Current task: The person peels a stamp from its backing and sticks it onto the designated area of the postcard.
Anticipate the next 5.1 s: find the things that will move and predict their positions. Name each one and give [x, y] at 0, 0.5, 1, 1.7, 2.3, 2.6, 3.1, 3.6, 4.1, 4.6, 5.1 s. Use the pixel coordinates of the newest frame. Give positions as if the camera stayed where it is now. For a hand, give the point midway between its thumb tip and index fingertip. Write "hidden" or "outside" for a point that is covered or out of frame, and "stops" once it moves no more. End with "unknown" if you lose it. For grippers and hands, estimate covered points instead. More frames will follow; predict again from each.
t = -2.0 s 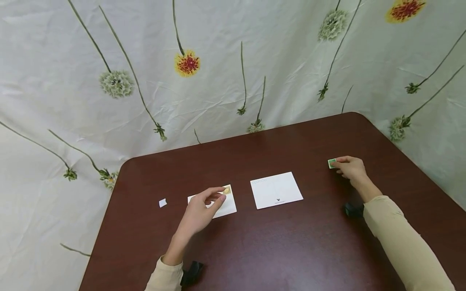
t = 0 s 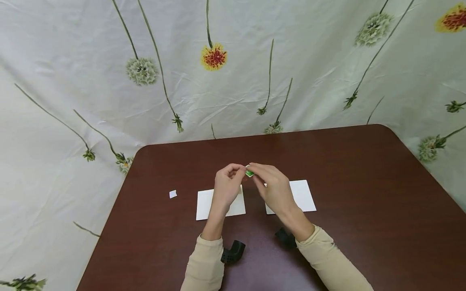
green postage stamp: [249, 172] [254, 165] [255, 163] [251, 162] [251, 164] [251, 163] [250, 163] [253, 165] [255, 166] stops
left hand: [237, 168] [241, 165] [245, 165] [244, 167] [246, 168] [245, 169] [245, 169] [245, 170] stops
right hand: [240, 172] [245, 167] [247, 166] [245, 165] [246, 166] [245, 166] [245, 166] [244, 167] [247, 166] [248, 164] [251, 162]

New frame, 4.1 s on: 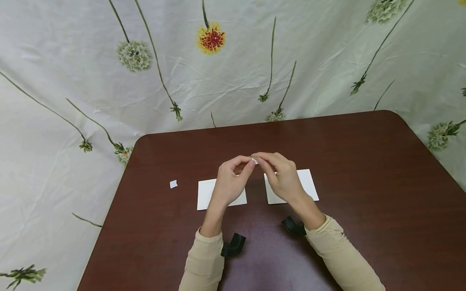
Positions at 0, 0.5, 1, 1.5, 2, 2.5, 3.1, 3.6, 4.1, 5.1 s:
green postage stamp: [256, 158] [257, 157] [258, 156] [261, 155] [266, 151] [269, 151] [267, 152] [265, 154] stops
small white stamp backing paper: [256, 162] [258, 162] [259, 161] [260, 162] [260, 160] [243, 159] [192, 178] [174, 187] stops
left hand: [246, 163] [247, 163] [248, 164] [248, 164] [248, 164] [231, 164] [182, 179] [166, 189] [158, 190] [207, 172]
right hand: [247, 158] [248, 156] [251, 154] [254, 151] [258, 146] [261, 144] [258, 147] stops

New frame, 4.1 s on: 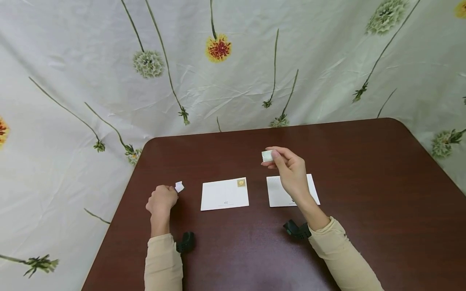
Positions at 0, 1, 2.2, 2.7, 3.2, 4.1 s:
green postage stamp: [267, 156] [267, 157] [260, 157] [257, 160] [259, 162] [268, 167]
left hand: [164, 190] [212, 170] [248, 162] [245, 162] [246, 163] [255, 167]
right hand: [259, 150] [259, 151] [252, 158] [247, 162] [247, 162] [260, 163]

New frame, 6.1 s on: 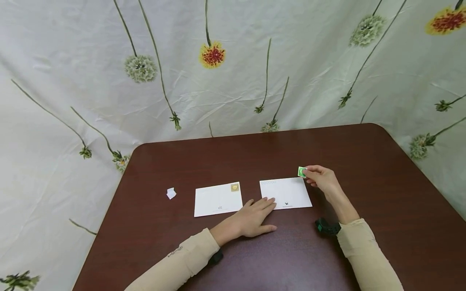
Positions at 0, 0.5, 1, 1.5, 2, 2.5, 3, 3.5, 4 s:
green postage stamp: [302, 172] [300, 179] stops
right hand: [295, 170] [292, 176] [290, 178] [290, 178] [290, 177] [291, 176] [292, 170] stops

